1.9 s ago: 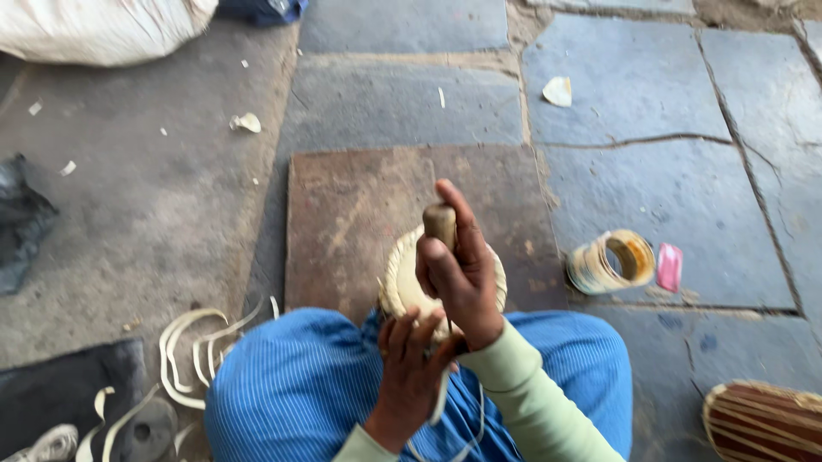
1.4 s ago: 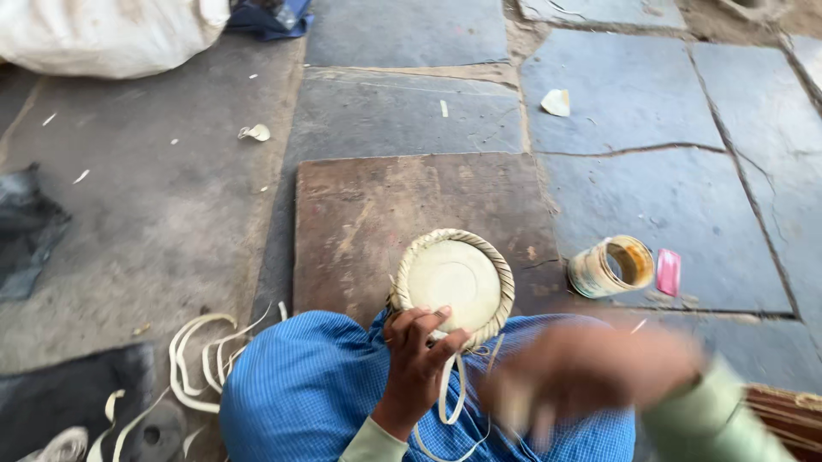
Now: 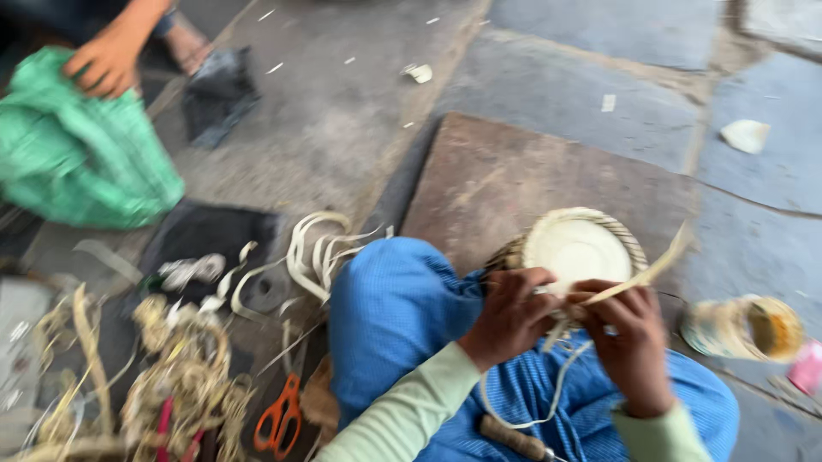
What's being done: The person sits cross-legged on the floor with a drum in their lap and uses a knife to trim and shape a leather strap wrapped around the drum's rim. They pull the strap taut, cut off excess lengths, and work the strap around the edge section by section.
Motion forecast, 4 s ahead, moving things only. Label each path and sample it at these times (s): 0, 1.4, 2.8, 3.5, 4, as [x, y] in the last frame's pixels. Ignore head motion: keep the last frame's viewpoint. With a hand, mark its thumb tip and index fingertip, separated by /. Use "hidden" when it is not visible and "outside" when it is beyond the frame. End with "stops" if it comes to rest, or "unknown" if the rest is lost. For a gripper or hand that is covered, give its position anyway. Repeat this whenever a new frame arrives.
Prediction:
small drum with cream head and braided rim: [575, 262] [558, 267] [571, 287] [580, 293] [568, 295]
awl with wooden handle: [539, 452] [539, 452] [795, 295] [663, 252] [623, 200]
long cream leather strip: [604, 295] [550, 296] [589, 267] [599, 280] [525, 414]
left hand: [559, 320]/[559, 301] [548, 319]/[543, 299] [572, 281]/[567, 272] [579, 288]/[576, 280] [571, 286]/[566, 281]
right hand: [579, 311]/[575, 297] [548, 390]/[537, 385] outside [791, 258]/[775, 274] [675, 136]/[644, 169]

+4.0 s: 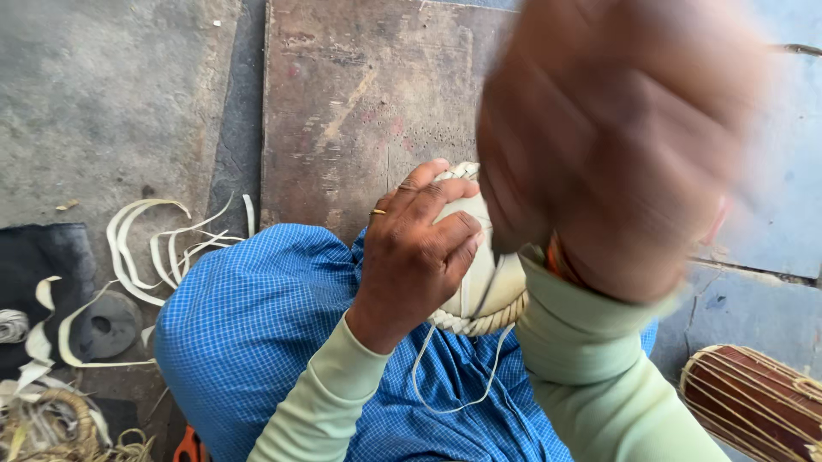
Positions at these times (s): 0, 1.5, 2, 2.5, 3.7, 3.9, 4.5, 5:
small drum with cream head and braided rim: [473, 257] [453, 172] [476, 173] [476, 173] [455, 186] stops
awl with wooden handle: [503, 250] [506, 191] stops
long cream leather strip: [443, 411] [435, 354] [485, 158] [492, 165] [438, 383] stops
left hand: [476, 235]/[469, 232] [436, 271]/[435, 270] [473, 298]/[471, 277] [495, 312]/[506, 278] [453, 269]/[449, 259] [449, 273]/[446, 263] [445, 265]/[437, 265] [446, 267]/[443, 263]
right hand: [590, 68]/[540, 136] [447, 385]/[442, 361] unknown

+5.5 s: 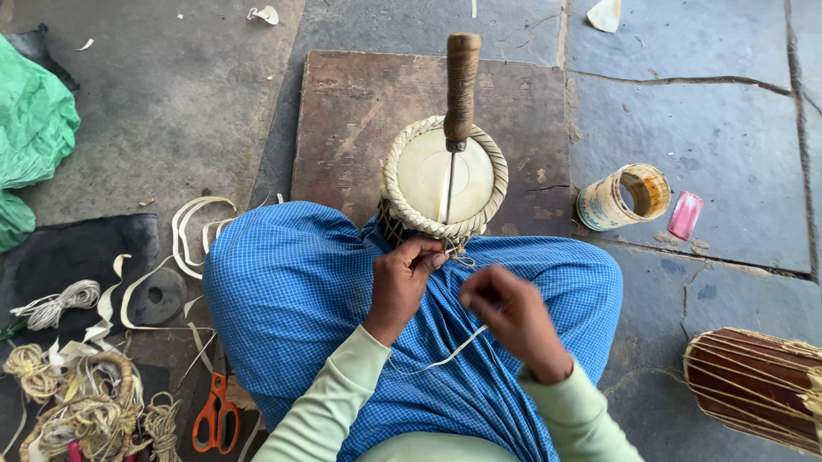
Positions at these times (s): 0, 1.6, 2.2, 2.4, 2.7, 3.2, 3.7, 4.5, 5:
small drum with cream head and braided rim: [442, 184] [461, 202] [444, 183] [445, 181] [449, 185] [444, 191] stops
long cream leather strip: [443, 359] [459, 247] [449, 255] [443, 260] [430, 227] [444, 236] [460, 221] [446, 226] [445, 219]
left hand: [445, 255]/[443, 245] [450, 267]/[476, 258] [443, 240]/[431, 223] [450, 241]/[437, 222] [461, 250]/[445, 228] [457, 279]/[447, 273] [434, 271]/[445, 270] [438, 263]/[447, 264] [439, 267]/[447, 269]
right hand: [466, 298]/[469, 291] [731, 57]/outside [451, 241]/[459, 214] [448, 225]/[452, 222] [533, 138]/[535, 133] [440, 239]/[454, 226] [501, 182]/[473, 190] [474, 221]/[475, 190] [449, 224]/[470, 191]

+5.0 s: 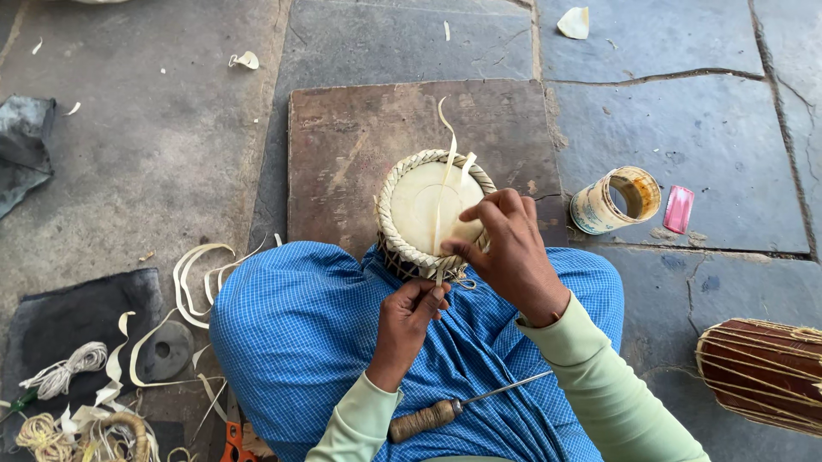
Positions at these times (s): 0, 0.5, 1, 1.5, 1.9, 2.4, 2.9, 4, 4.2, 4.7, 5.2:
small drum with cream head and braided rim: [435, 214] [436, 214] [432, 209] [432, 205] [432, 206] [441, 211] [437, 217] [449, 227] stops
awl with wooden handle: [456, 407] [456, 407] [456, 407] [456, 407] [456, 407] [459, 408] [591, 315] [466, 103] [481, 172] [662, 339] [667, 358]
long cream leather strip: [441, 257] [448, 239] [442, 223] stops
left hand: [441, 289]/[449, 289] [443, 272]/[449, 276] [441, 262]/[445, 264] [437, 253]/[445, 256] [429, 264]/[428, 266] [441, 264]/[429, 244] [472, 288]/[438, 262] [473, 293]/[463, 282] [473, 297]/[463, 283] [478, 301]/[468, 291] [473, 306]/[472, 288]
right hand: [446, 248]/[463, 213] [449, 255]/[459, 251] [455, 197]/[467, 199] [482, 168]/[480, 182] [503, 215]/[504, 219] [444, 428]/[437, 399] [564, 355]/[556, 336] [502, 80]/[486, 125] [563, 193]/[570, 159] [736, 396]/[667, 349] [726, 404]/[667, 341]

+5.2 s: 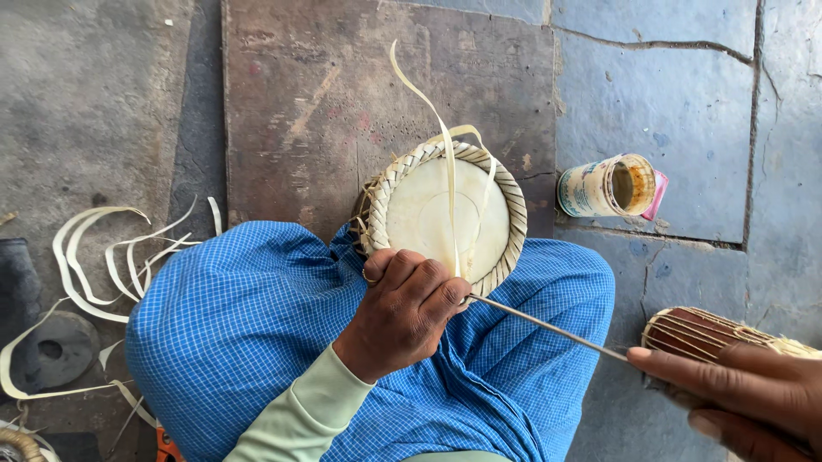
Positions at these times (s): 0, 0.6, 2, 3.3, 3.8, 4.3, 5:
small drum with cream head and braided rim: [446, 219] [447, 212] [451, 218] [451, 218] [451, 218] [439, 200] [435, 199]
awl with wooden handle: [649, 368] [569, 370] [532, 419] [532, 419] [532, 419] [506, 385] [495, 371]
long cream leather strip: [455, 231] [455, 231] [451, 191] [484, 294] [479, 275] [445, 232] [441, 232]
left hand: [462, 306]/[466, 289] [458, 283]/[473, 274] [413, 171]/[411, 168] [522, 360]/[512, 345] [495, 301]/[481, 302] [427, 232]/[407, 240] [433, 237]/[418, 238]
right hand: [685, 405]/[640, 342] [575, 417]/[567, 373] outside [510, 347]/[513, 301] [520, 326]/[526, 273] [468, 374]/[473, 310] [467, 374]/[468, 312]

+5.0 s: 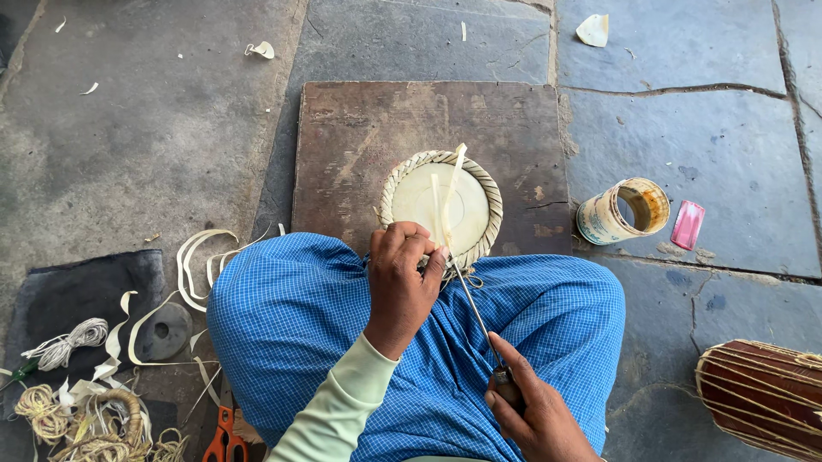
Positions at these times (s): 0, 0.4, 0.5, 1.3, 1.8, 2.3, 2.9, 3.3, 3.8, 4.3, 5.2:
awl with wooden handle: [500, 368] [503, 366] [503, 367] [493, 420] [493, 420] [493, 420] [493, 420] [493, 420] [493, 420] [493, 420] [619, 255]
long cream leather strip: [442, 234] [446, 231] [447, 233] [445, 243] [451, 249] [458, 252] [458, 269] [465, 283] [453, 283] [455, 296] [470, 288]
left hand: [446, 250]/[433, 252] [458, 257]/[445, 253] [457, 259]/[444, 255] [439, 262]/[441, 249] [442, 268]/[445, 256] [464, 258]/[456, 248] [450, 243]/[442, 239] [444, 243]/[436, 234] [447, 288]/[440, 266] [444, 284]/[437, 267] [471, 297]/[454, 271]
right hand: [490, 393]/[493, 334] [493, 393]/[493, 334] [499, 396]/[496, 339] [450, 291]/[445, 288] [461, 292]/[466, 293] [474, 280]/[476, 270] [495, 277]/[476, 284] [555, 366]/[546, 383] [461, 289]/[458, 303] [526, 324]/[535, 304] [677, 263]/[627, 214]

